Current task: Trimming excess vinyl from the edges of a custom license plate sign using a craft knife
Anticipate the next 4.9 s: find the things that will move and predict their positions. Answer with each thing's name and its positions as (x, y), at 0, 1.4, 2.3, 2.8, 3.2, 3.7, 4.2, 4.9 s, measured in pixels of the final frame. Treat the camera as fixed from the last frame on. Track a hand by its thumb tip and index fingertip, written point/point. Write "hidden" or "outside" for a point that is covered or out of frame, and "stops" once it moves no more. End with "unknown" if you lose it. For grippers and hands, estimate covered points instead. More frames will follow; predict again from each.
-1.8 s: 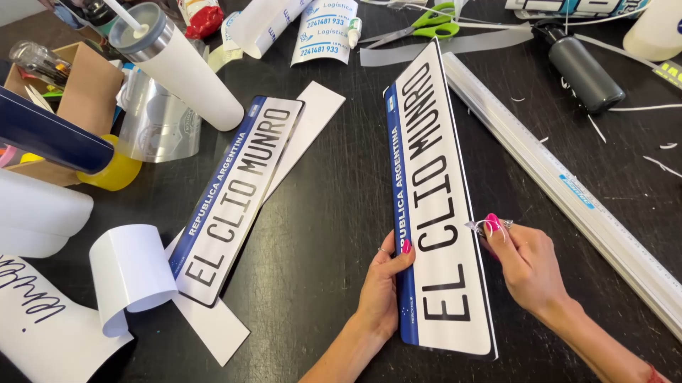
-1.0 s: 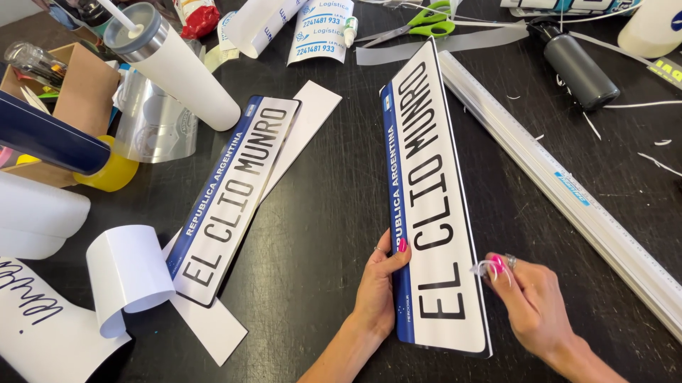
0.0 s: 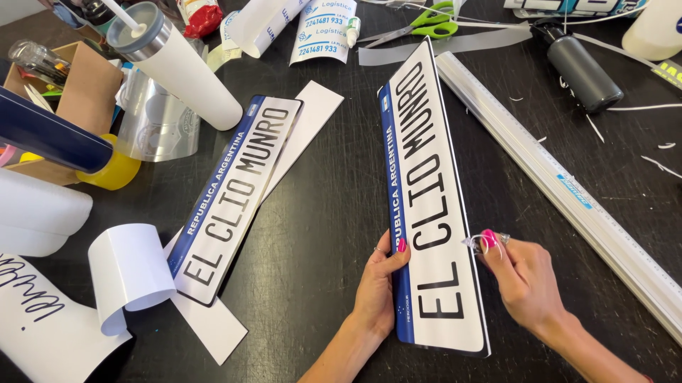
white and blue license plate sign: (421, 169) (420, 169) (419, 170) (415, 171) (417, 170) (417, 169) (403, 158) (272, 156)
red and black craft knife: (482, 245) (480, 241) (477, 230) (480, 248) (481, 266) (489, 314) (531, 240) (561, 270)
left hand: (411, 247)/(412, 223) (411, 247)/(412, 223) (412, 248)/(411, 224) (410, 247)/(409, 223) (409, 248)/(407, 224) (408, 248)/(409, 225) (397, 251)/(375, 215) (318, 232)/(277, 210)
right hand: (489, 243)/(508, 282) (487, 240)/(511, 276) (485, 227)/(509, 267) (489, 249)/(510, 285) (490, 263)/(511, 299) (494, 308)/(490, 341) (510, 225)/(479, 223) (516, 265)/(496, 265)

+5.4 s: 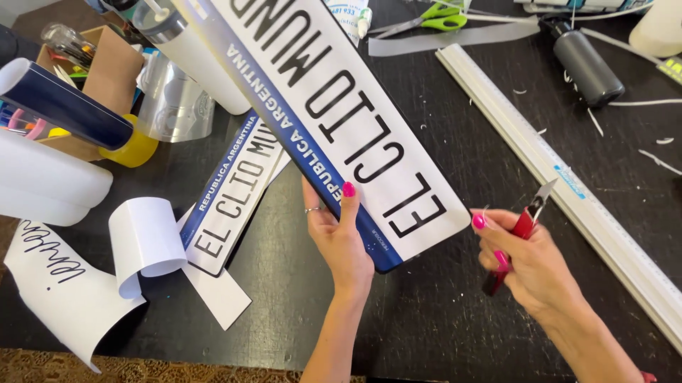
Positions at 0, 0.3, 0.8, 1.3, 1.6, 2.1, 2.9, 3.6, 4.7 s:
white and blue license plate sign: (318, 102) (299, 77) (328, 72) (335, 57) (382, 54) (428, 53) (423, 41) stops
red and black craft knife: (520, 233) (517, 249) (530, 230) (523, 229) (536, 237) (548, 247) (546, 244) (556, 244) (563, 250)
left hand: (351, 183)/(313, 160) (337, 164)/(294, 140) (359, 153)/(324, 128) (359, 150)/(331, 119) (381, 142)/(362, 111) (408, 137)/(401, 112) (406, 139)/(392, 114) (409, 140)/(399, 112) (410, 142)/(399, 109)
right hand: (479, 227)/(469, 222) (528, 213)/(484, 218) (534, 217)/(497, 224) (526, 229)/(504, 212) (549, 233)/(516, 248) (503, 265)/(535, 259) (516, 258)/(544, 251) (524, 258)/(560, 257) (525, 257)/(555, 266)

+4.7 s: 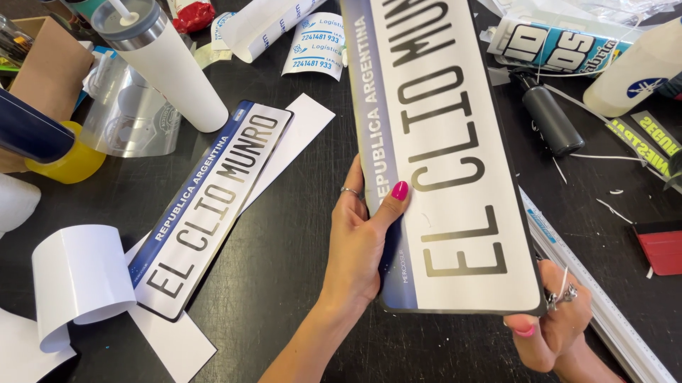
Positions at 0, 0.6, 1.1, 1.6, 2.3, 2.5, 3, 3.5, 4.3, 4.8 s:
white and blue license plate sign: (422, 87) (415, 91) (363, 134) (360, 170) (348, 162) (349, 163) (354, 166) (349, 163) (331, 145) (340, 168)
red and black craft knife: (550, 302) (553, 297) (513, 277) (494, 264) (498, 262) (500, 263) (502, 264) (501, 268) (487, 233) (466, 269)
left hand: (406, 188)/(390, 148) (404, 187)/(386, 149) (374, 212)/(354, 184) (364, 220)/(350, 202) (362, 219)/(349, 201) (364, 221)/(353, 204) (370, 223)/(356, 206) (368, 221)/(355, 206) (347, 218)/(314, 193) (355, 227)/(323, 206)
right hand: (516, 311)/(540, 315) (524, 304)/(543, 312) (486, 297)/(504, 281) (473, 285)/(486, 278) (479, 279)/(493, 275) (478, 279)/(495, 276) (481, 279)/(494, 277) (480, 274)/(497, 291) (479, 218)/(469, 185) (425, 302)/(457, 232)

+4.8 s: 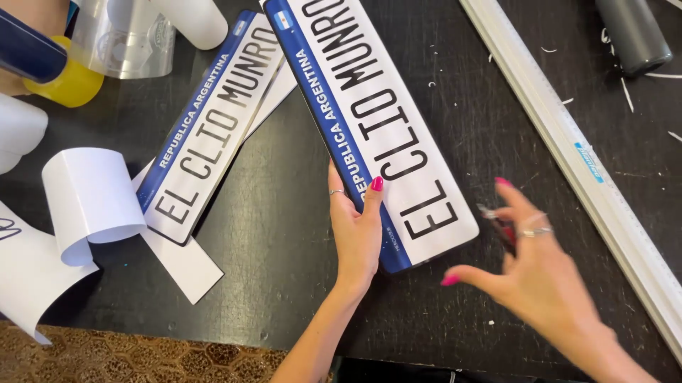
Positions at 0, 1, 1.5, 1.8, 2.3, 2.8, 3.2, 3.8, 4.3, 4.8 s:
white and blue license plate sign: (362, 104) (387, 148) (386, 147) (381, 168) (380, 194) (399, 226) (388, 229) (382, 240) stops
red and black craft knife: (505, 230) (523, 242) (536, 278) (499, 203) (623, 235) (562, 252) (574, 204) (539, 216) (536, 217) (590, 217)
left hand: (377, 177)/(341, 151) (366, 203)/(329, 165) (323, 255)/(311, 211) (414, 346)/(384, 274) (425, 320)/(495, 218) (508, 293)/(494, 183) (513, 271)/(497, 189) (510, 282)/(499, 207) (507, 280)/(497, 207) (509, 306)/(496, 206)
right hand: (453, 264)/(499, 186) (513, 264)/(507, 239) (529, 260)/(507, 229) (495, 197)/(479, 178) (623, 244)/(615, 210) (581, 261)/(569, 226) (584, 234)/(581, 184) (562, 252)/(549, 210) (565, 261)/(544, 214) (589, 244)/(585, 213)

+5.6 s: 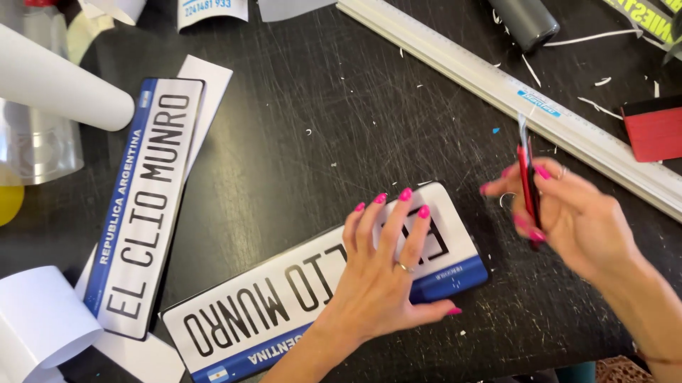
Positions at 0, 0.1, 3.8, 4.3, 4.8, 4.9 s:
white and blue license plate sign: (322, 287) (320, 285) (487, 229) (476, 249) (396, 270) (397, 259)
red and black craft knife: (529, 183) (539, 203) hidden hidden (580, 136) (508, 133)
left hand: (461, 308)/(426, 214) (459, 299)/(419, 207) (330, 234)/(321, 196) (292, 203)/(308, 220) (334, 84)/(343, 110) (353, 85)/(361, 107)
right hand: (533, 174)/(504, 176) (534, 185)/(495, 198) unknown

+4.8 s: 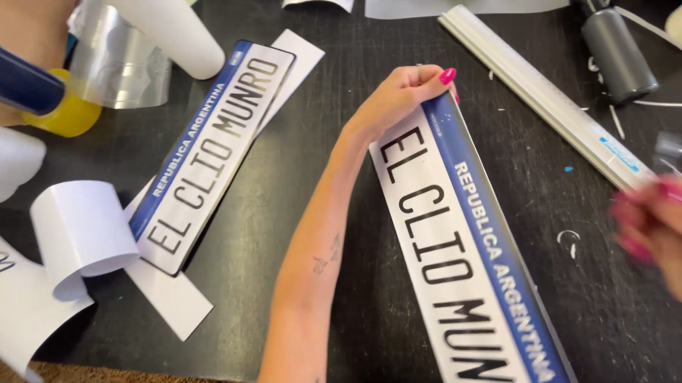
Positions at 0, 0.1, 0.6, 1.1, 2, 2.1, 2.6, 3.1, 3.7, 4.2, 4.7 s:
white and blue license plate sign: (460, 266) (462, 256) (471, 291) (465, 304) (466, 301) (465, 301) (462, 299) (462, 298) (466, 306) (468, 311) (472, 309)
red and black craft knife: (663, 191) (592, 171) (498, 118) (498, 126) (500, 142) (499, 141) (500, 149) (498, 169) (506, 211) (511, 261) (550, 320)
left hand: (456, 80)/(450, 107) (472, 85)/(467, 108) (477, 92)/(473, 102) (480, 100)/(473, 109) (481, 100)/(483, 109) (480, 99)/(482, 109) (479, 100)/(480, 110) (479, 97)/(481, 110) (482, 100)/(480, 114) stops
right hand: (630, 186)/(609, 185) (594, 166)/(570, 168) (511, 95)/(512, 150) (511, 107)/(514, 160) (515, 128)/(511, 168) (513, 130)/(510, 171) (513, 138)/(512, 180) (511, 160)/(508, 195) (523, 197)/(525, 237) (529, 244)/(530, 284) (557, 300)/(539, 319)

